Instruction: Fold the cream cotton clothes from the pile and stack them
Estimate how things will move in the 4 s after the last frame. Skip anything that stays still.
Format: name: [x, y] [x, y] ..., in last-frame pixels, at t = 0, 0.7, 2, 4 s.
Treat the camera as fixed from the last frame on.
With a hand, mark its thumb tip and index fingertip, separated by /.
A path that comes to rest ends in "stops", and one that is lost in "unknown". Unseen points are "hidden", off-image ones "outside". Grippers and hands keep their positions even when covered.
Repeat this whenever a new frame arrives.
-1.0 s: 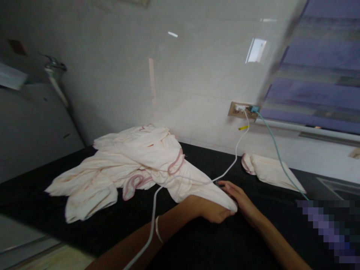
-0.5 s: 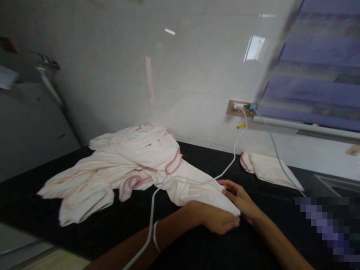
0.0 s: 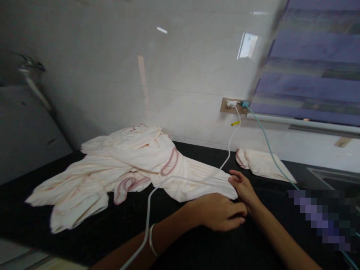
cream cotton trousers: [198, 180] [214, 170] [211, 181] [220, 177]
left hand: [242, 224]/[242, 219] [219, 188]/[217, 187] [244, 246]/[237, 216] [235, 227]/[234, 195]
right hand: [228, 177]/[229, 173] [249, 173]/[251, 169] [243, 180]/[240, 173] [249, 167]/[242, 172]

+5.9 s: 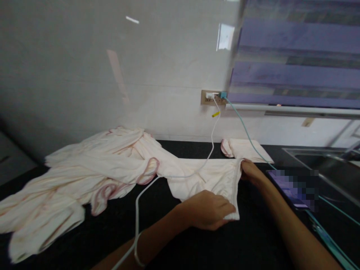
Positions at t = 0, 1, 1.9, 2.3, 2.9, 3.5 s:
cream cotton trousers: [207, 178] [206, 182] [207, 183] [205, 177] [207, 187] [205, 186]
left hand: [230, 222]/[230, 214] [230, 227]/[238, 221] [236, 239]/[250, 233] [234, 227]/[230, 199] [235, 243]/[237, 238] [267, 248]/[246, 219]
right hand: [237, 166]/[234, 164] [232, 164]/[228, 160] [229, 164]/[227, 160] [231, 164]/[231, 165] [231, 164]/[230, 162] unknown

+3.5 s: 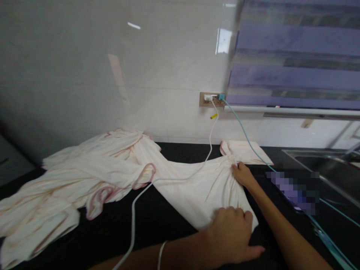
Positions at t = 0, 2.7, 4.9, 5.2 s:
cream cotton trousers: [204, 189] [248, 190] [236, 190] [234, 186]

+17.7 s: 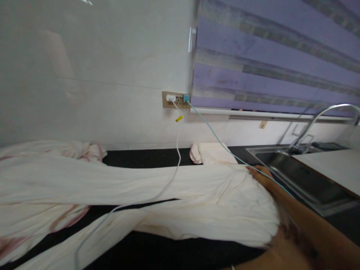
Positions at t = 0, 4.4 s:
cream cotton trousers: [180, 200] [171, 202]
left hand: outside/[328, 267] [216, 230]/[202, 192]
right hand: [249, 168]/[248, 172] [254, 175]/[252, 168]

